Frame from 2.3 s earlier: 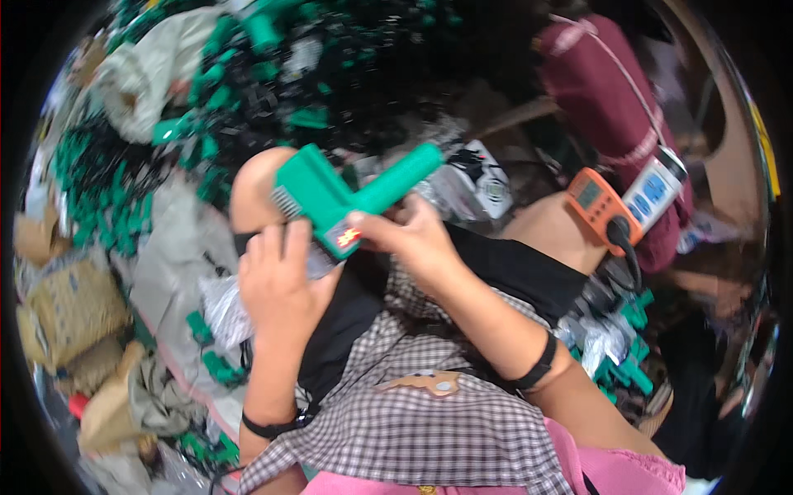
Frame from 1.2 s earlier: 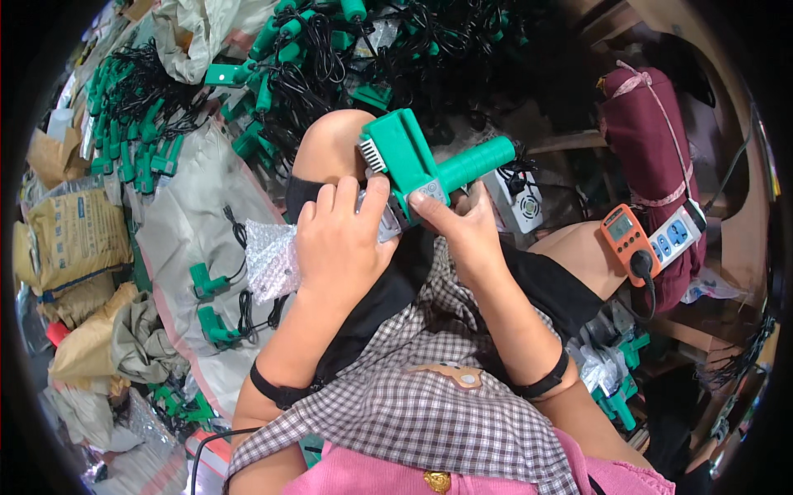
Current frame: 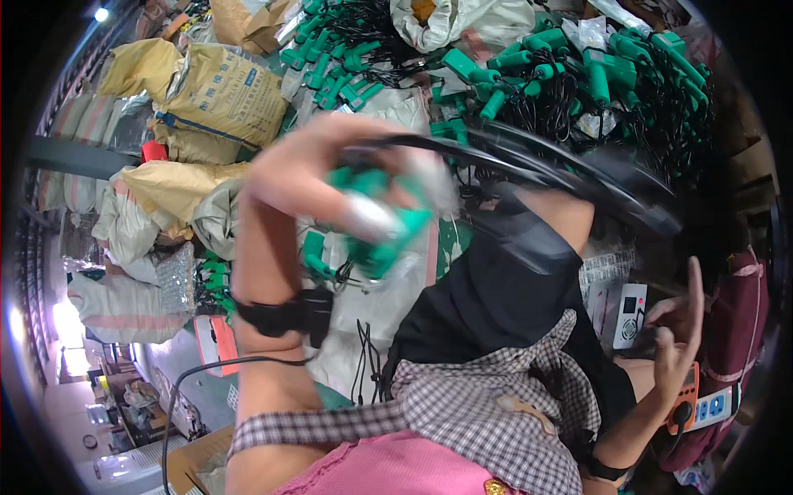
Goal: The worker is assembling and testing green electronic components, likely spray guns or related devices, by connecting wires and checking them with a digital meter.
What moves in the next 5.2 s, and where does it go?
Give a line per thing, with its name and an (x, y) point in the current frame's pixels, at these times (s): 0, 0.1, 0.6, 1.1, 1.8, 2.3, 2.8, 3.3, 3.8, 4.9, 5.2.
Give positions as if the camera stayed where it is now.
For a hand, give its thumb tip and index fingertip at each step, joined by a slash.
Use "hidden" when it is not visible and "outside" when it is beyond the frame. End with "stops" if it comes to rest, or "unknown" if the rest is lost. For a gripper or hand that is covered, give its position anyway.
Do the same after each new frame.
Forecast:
green heat gun with black cord: (384, 229) (344, 220) (278, 195) (319, 210) stops
green heat gun with black cord: (603, 72) (603, 72) (603, 72) (613, 73) (629, 181) (617, 201) (561, 346) (562, 344) (567, 336) (597, 258) (584, 248)
left hand: (392, 239)/(427, 195) (316, 162)/(333, 142) (291, 217)/(292, 214) (482, 156)/(489, 143) (581, 203)/(599, 137) (587, 235)/(602, 164) (536, 344)/(568, 297) (536, 347)/(566, 299) (541, 347)/(570, 297) (551, 282)/(566, 229) (553, 269)/(567, 218)
right hand: (669, 319)/(688, 264) (652, 304)/(676, 258) (619, 261)/(614, 245) (599, 85)/(608, 103) (636, 325)/(619, 287) (612, 297)/(594, 304) (645, 302)/(640, 308) (628, 301)/(630, 304) (633, 298)/(632, 301) (595, 280)/(585, 264) (581, 266)/(587, 253)

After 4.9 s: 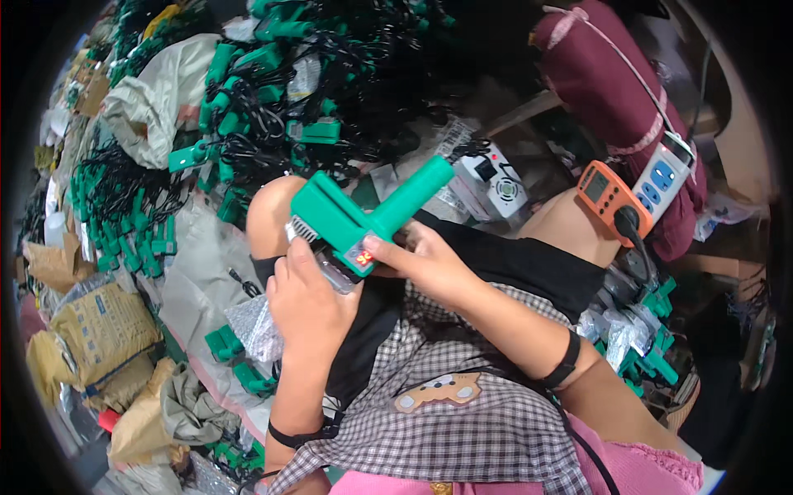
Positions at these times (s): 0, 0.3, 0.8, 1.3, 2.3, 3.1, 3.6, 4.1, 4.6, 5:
green heat gun with black cord: (353, 223) (341, 224) (346, 226) (344, 225) (354, 214) (356, 208) (377, 192) (372, 196) (231, 471) (267, 433)
left hand: (353, 272)/(303, 235) (341, 263)/(288, 232) (333, 269)/(287, 233) (344, 273)/(292, 236) (349, 268)/(299, 227) (348, 265)/(303, 225) (424, 279)/(387, 229) (409, 255)/(383, 217) (235, 467)/(221, 455) (282, 440)/(272, 433)
right hand: (368, 243)/(363, 227) (349, 243)/(365, 208) (359, 241)/(370, 205) (361, 239)/(370, 214) (366, 230)/(374, 198) (356, 241)/(375, 192) (477, 159)/(488, 151) (496, 116)/(495, 104) (428, 171)/(414, 155) (519, 200)/(514, 151)

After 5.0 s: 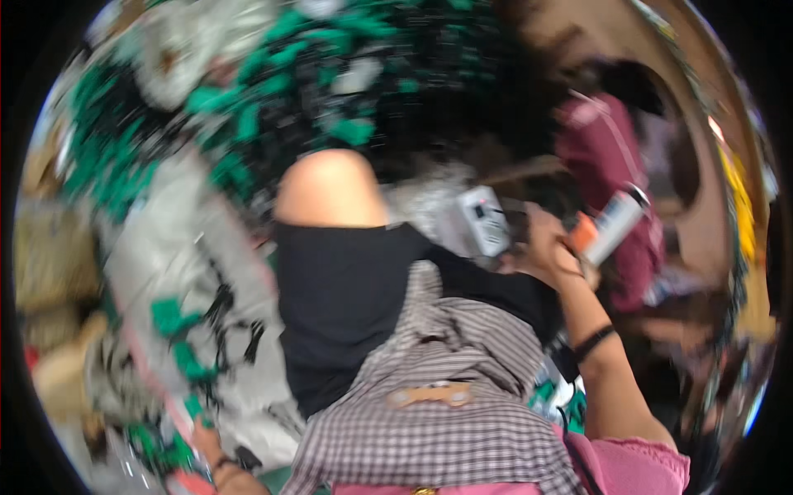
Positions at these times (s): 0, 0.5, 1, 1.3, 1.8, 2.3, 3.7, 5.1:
green heat gun with black cord: (195, 411) (182, 296) (201, 297) (216, 297) stops
orange digital power meter: (580, 233) (597, 248) (591, 236) (585, 244) (555, 239) (555, 215) (625, 203) (639, 194)
white power strip with blue sockets: (616, 223) (625, 241) (621, 231) (617, 243) (583, 225) (571, 198) (634, 201) (636, 167)
white voltage converter box: (484, 222) (484, 222) (484, 222) (493, 239) (438, 250) (479, 220) stops
left hand: (209, 423)/(201, 412) (214, 305)/(210, 301) (463, 228)/(493, 205) (468, 226)/(505, 211) (444, 233)/(470, 209) (521, 254)/(514, 219) (647, 215)/(628, 204) (612, 250)/(600, 230)
right hand: (521, 246)/(531, 204) (596, 251)/(587, 274) (618, 254)/(647, 251) (617, 257)/(632, 261) (604, 258)/(589, 234) (596, 245)/(585, 215) (613, 239)/(591, 215) (655, 222)/(664, 192)

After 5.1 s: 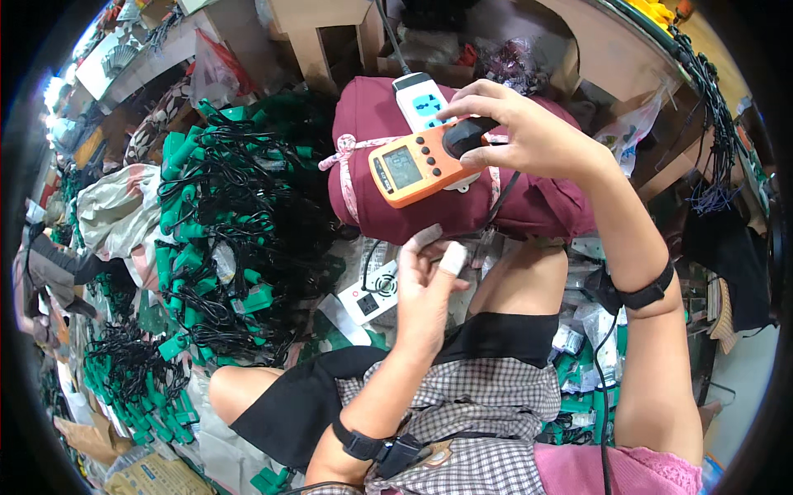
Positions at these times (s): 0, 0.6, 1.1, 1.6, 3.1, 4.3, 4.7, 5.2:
green heat gun with bubble-wrapped nozzle: hidden hidden hidden hidden (150, 252) (150, 273) (179, 333) (188, 418)
orange digital power meter: (425, 163) (431, 165) (438, 174) (445, 177) (429, 141) stops
white power strip with blue sockets: (428, 114) (433, 116) (440, 119) (450, 119) (459, 109) (465, 121) stops
left hand: (455, 251)/(439, 232) (361, 323)/(358, 310) (369, 338)/(364, 327) (369, 337)/(362, 325) (382, 359)/(375, 348) (147, 294)/(143, 288) (252, 421)/(218, 402) (201, 427)/(215, 400)
right hand: (472, 167)/(448, 121) (490, 175)/(461, 98) (467, 181)/(425, 137) (474, 188)/(432, 132) (478, 151)/(459, 83) (373, 391)/(362, 378) (208, 365)/(219, 379) (346, 456)/(334, 435)

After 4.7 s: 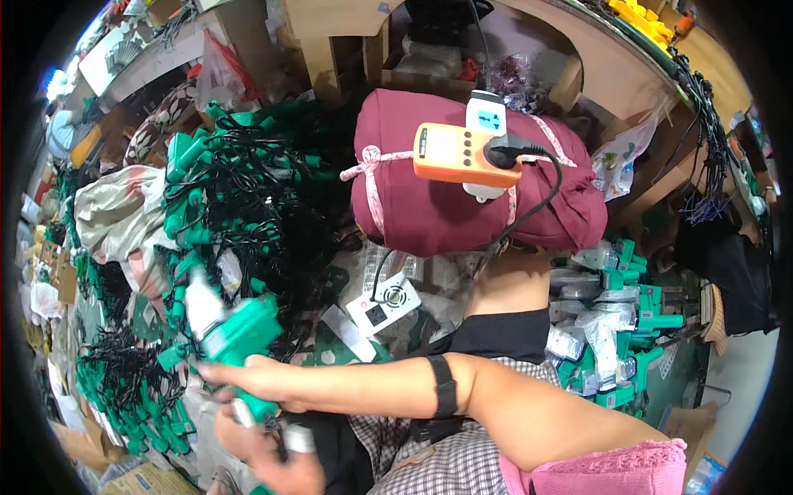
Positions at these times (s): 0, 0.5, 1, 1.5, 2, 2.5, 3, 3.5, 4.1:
green heat gun with bubble-wrapped nozzle: (240, 337) (247, 435) outside (315, 458) (316, 447) (307, 439) (315, 426) (326, 434) (323, 430)
left hand: (267, 429)/(228, 410) (219, 438)/(235, 408) outside/(245, 479) (362, 437)/(360, 413) (348, 427)/(349, 406) (343, 421)/(345, 404) (354, 401)/(362, 380) (360, 403)/(376, 386) (359, 403)/(374, 387)
right hand: (223, 371)/(232, 386) (374, 461)/(356, 441) (374, 352)/(377, 347) (392, 297)/(385, 299) (384, 290)/(389, 294) (373, 292)/(376, 300) (395, 285)/(393, 280) (377, 298)/(387, 297) (372, 299)/(381, 292)

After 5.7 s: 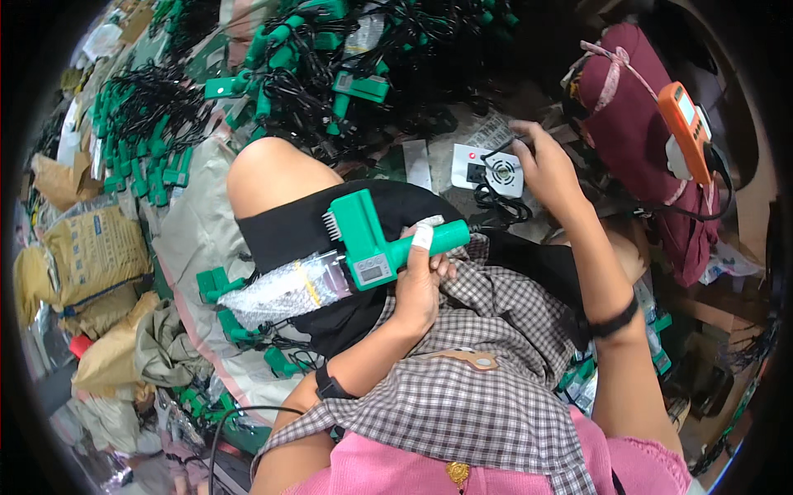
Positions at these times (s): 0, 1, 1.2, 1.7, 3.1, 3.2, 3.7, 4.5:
green heat gun with bubble-wrapped nozzle: (368, 247) (353, 220) (347, 220) (365, 211) (364, 211) (356, 218) stops
left hand: (417, 229)/(438, 224) (228, 256)/(222, 233) (225, 260)/(236, 218) (235, 245)/(255, 210) (234, 247)/(259, 208) (230, 258)/(251, 214) (230, 249)/(247, 208) (231, 247)/(247, 211)
right hand: (518, 142)/(517, 127) (383, 247)/(391, 237) (368, 236)/(380, 241) (381, 229)/(383, 231) (381, 232)/(388, 231) (371, 240)/(385, 236) (363, 238)/(381, 236) (362, 238)/(379, 234)

